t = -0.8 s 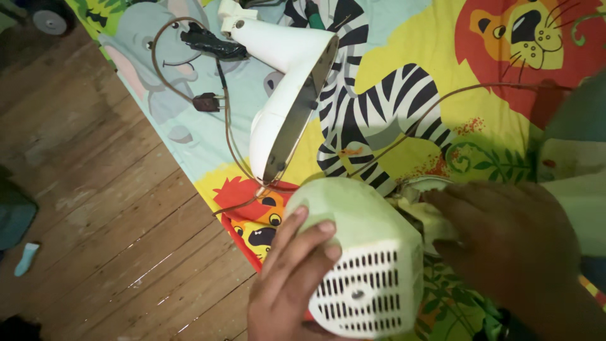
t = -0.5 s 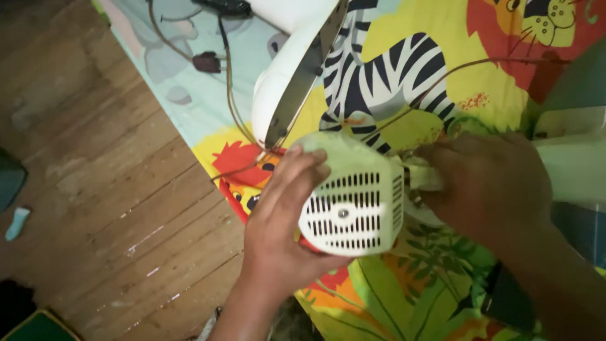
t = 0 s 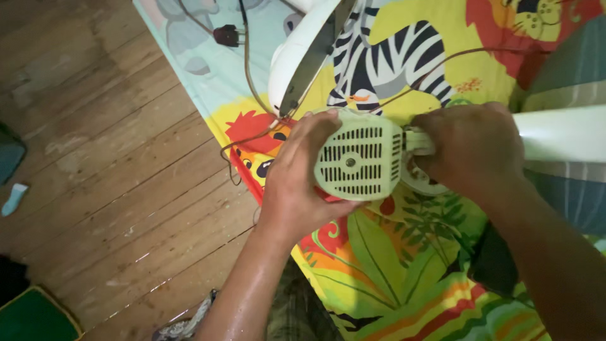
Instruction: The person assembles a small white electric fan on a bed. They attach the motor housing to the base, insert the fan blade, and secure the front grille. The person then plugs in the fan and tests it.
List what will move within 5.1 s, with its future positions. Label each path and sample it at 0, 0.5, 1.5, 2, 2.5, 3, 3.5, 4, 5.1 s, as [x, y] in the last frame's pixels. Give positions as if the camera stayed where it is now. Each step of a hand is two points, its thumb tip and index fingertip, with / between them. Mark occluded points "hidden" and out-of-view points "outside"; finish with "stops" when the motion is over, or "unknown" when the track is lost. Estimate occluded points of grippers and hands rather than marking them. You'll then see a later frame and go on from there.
white fan with blue base: [426, 144] [442, 145] [460, 132] [463, 123] [490, 136] [494, 141] [486, 187] [446, 84] outside
left hand: [362, 197]/[334, 122] [363, 200]/[329, 126] [360, 185]/[334, 106] [358, 181]/[326, 93] [361, 176]/[329, 91] [368, 180]/[343, 98] [370, 250]/[333, 176] [341, 216]/[274, 166] [357, 158]/[292, 89]
right hand: [416, 165]/[420, 128] [411, 161]/[413, 130] [417, 151]/[400, 123] [405, 149]/[400, 117] [453, 212]/[451, 192] [441, 272]/[481, 235] [529, 182]/[505, 175] [499, 30]/[489, 23] [425, 60]/[435, 38]

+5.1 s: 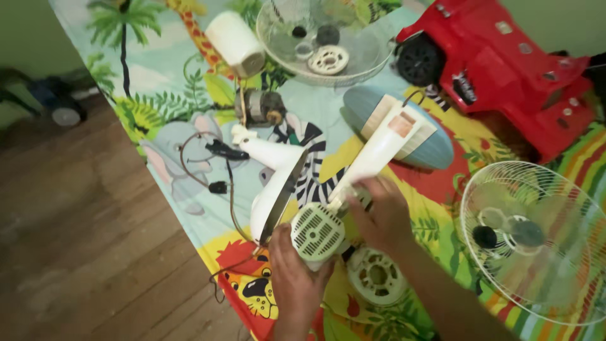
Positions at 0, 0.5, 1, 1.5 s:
white fan with blue base: [365, 169] [353, 154] [360, 161] [374, 165]
green-handled screwdriver: [292, 135] [292, 135] [301, 135] [325, 120]
left hand: [332, 257]/[285, 223] [329, 247]/[278, 213] [329, 250]/[282, 215] [333, 255]/[286, 218]
right hand: [355, 199]/[359, 185] [281, 144]/[287, 148] [294, 144]/[299, 152] [311, 126]/[316, 125]

